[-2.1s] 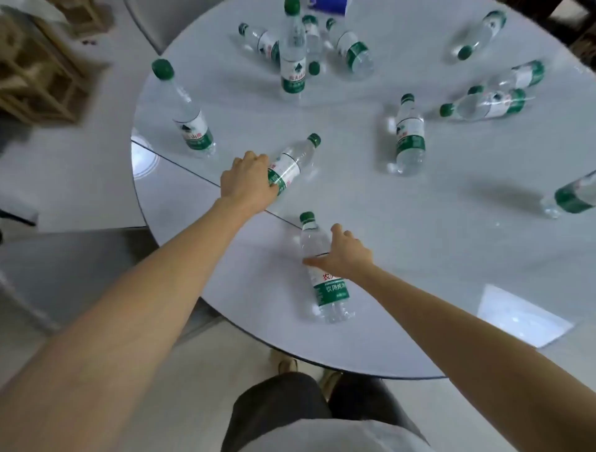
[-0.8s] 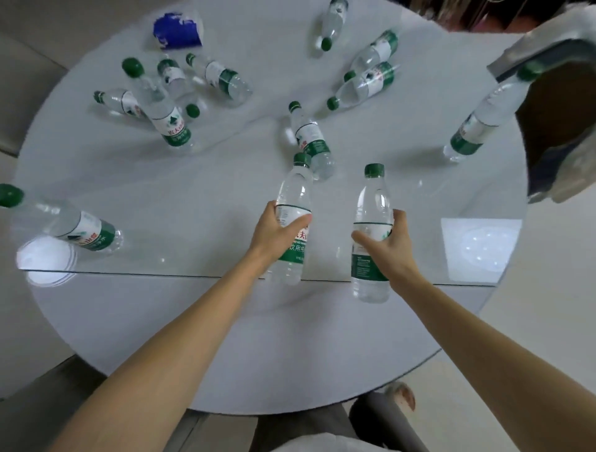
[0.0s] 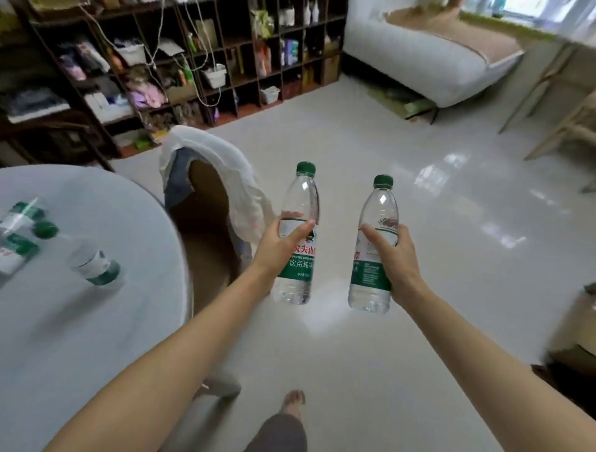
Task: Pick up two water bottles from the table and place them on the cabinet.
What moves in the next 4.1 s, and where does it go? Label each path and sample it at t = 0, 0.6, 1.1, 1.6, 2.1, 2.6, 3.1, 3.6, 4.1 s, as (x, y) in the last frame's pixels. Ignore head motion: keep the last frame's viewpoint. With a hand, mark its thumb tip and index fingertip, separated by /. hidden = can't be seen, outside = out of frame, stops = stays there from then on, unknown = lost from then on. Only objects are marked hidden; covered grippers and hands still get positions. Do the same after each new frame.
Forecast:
clear water bottle with green cap: (297, 237) (416, 84) (405, 19) outside outside outside outside outside outside
clear water bottle with green cap: (375, 246) (475, 98) (439, 23) outside outside outside outside outside outside
left hand: (313, 224)/(304, 223) (424, 87)/(416, 93) (409, 21)/(403, 30) outside outside outside outside outside outside
right hand: (363, 227)/(375, 225) (469, 86)/(477, 92) (433, 13)/(438, 19) outside outside outside outside outside outside

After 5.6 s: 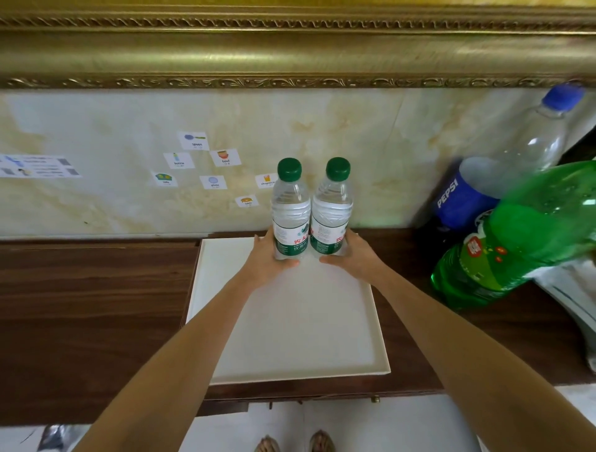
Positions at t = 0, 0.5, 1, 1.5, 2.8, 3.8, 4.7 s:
left hand: (301, 261)/(287, 220) (302, 262)/(287, 224) (220, 285)/(221, 274) outside unknown
right hand: (321, 259)/(332, 228) (318, 260)/(331, 229) (337, 260)/(339, 246) outside/(17, 451) unknown

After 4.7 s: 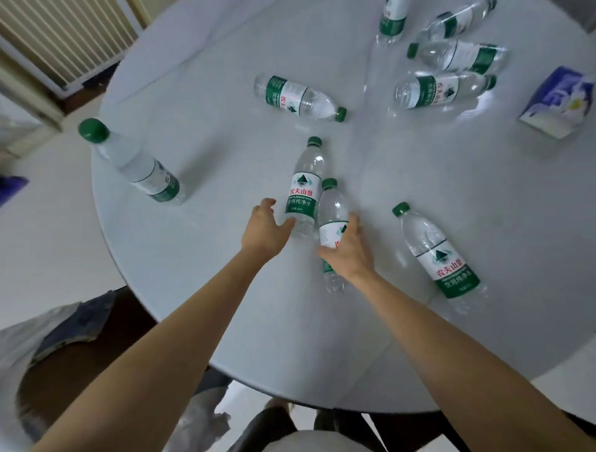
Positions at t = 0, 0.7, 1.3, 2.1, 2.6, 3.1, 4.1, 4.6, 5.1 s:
clear water bottle with green cap: (305, 187) (308, 220) (315, 307) outside hidden hidden hidden hidden hidden
clear water bottle with green cap: (333, 235) (369, 248) (388, 334) outside hidden hidden hidden hidden hidden
left hand: (294, 215)/(273, 199) (314, 239)/(295, 214) (324, 310)/(317, 296) outside unknown
right hand: (319, 249)/(349, 216) (353, 264)/(387, 238) (369, 333)/(384, 321) unknown

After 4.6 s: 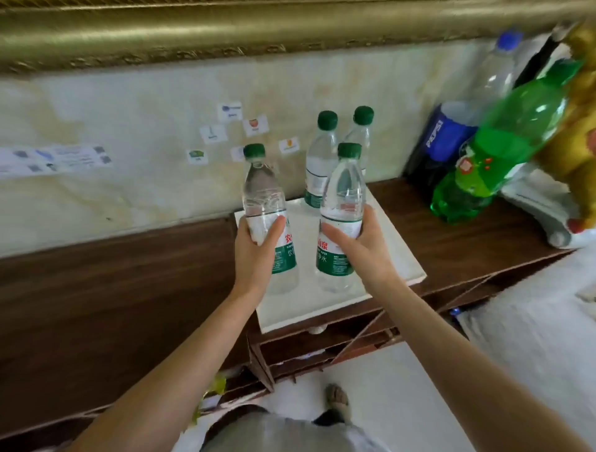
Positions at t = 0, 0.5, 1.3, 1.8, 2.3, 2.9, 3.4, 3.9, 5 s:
clear water bottle with green cap: (268, 220) (285, 201) (274, 199) (261, 182) (259, 176) (258, 175) (262, 174) hidden hidden
clear water bottle with green cap: (341, 218) (322, 195) (301, 188) (291, 174) (288, 172) (288, 172) (296, 169) hidden hidden
left hand: (283, 218)/(272, 212) (297, 225)/(265, 203) (285, 229)/(259, 199) (273, 208)/(247, 184) (265, 213)/(243, 187) (266, 209)/(243, 183) (177, 267)/(168, 251) outside unknown
right hand: (322, 225)/(342, 203) (309, 217)/(325, 180) (296, 189)/(293, 144) (286, 166)/(286, 121) (291, 173)/(289, 115) (291, 171)/(288, 115) (225, 242)/(212, 221) outside unknown

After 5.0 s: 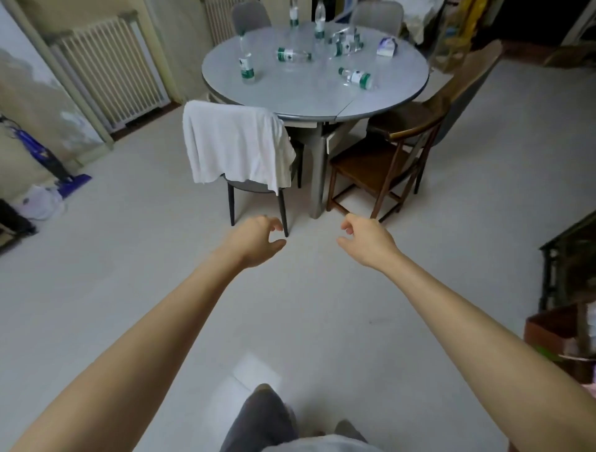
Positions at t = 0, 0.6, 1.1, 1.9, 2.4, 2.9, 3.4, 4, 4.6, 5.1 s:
clear water bottle with green cap: (356, 77) (356, 77) (356, 77) (354, 73) (321, 77) (288, 81) (287, 81) (281, 76) (208, 111) (127, 273)
clear water bottle with green cap: (246, 62) (246, 62) (246, 62) (246, 62) (246, 62) (246, 62) (249, 67) (256, 70) (222, 137) (159, 316)
left hand: (284, 237)/(281, 225) (311, 119)/(311, 117) (332, 89)/(329, 88) (327, 78)/(325, 78) (290, 75)/(282, 74) (256, 60)/(235, 63) (256, 64)/(252, 67) (258, 62)/(257, 67) (217, 120)/(214, 136) (137, 302)/(138, 321)
right hand: (340, 234)/(343, 224) (341, 121)/(344, 120) (358, 80)/(361, 79) (355, 83)/(361, 74) (318, 79)/(322, 76) (284, 84)/(290, 79) (284, 84)/(290, 79) (273, 72)/(274, 77) (205, 103)/(199, 115) (123, 271)/(124, 287)

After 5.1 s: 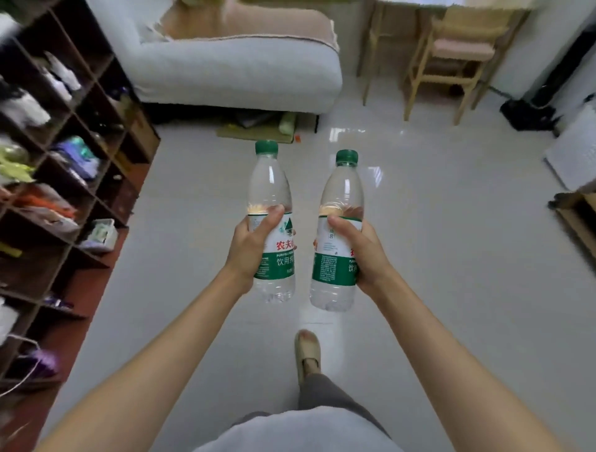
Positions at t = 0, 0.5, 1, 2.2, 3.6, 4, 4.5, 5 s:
clear water bottle with green cap: (338, 233) (180, 62) outside outside outside outside outside outside
clear water bottle with green cap: (271, 224) (132, 103) (43, 30) outside outside stops
left hand: (282, 210)/(287, 214) (135, 87)/(141, 96) (46, 19)/(51, 25) outside outside outside stops
right hand: (325, 221)/(323, 223) (178, 79)/(184, 87) (89, 19)/(93, 15) outside outside outside outside outside

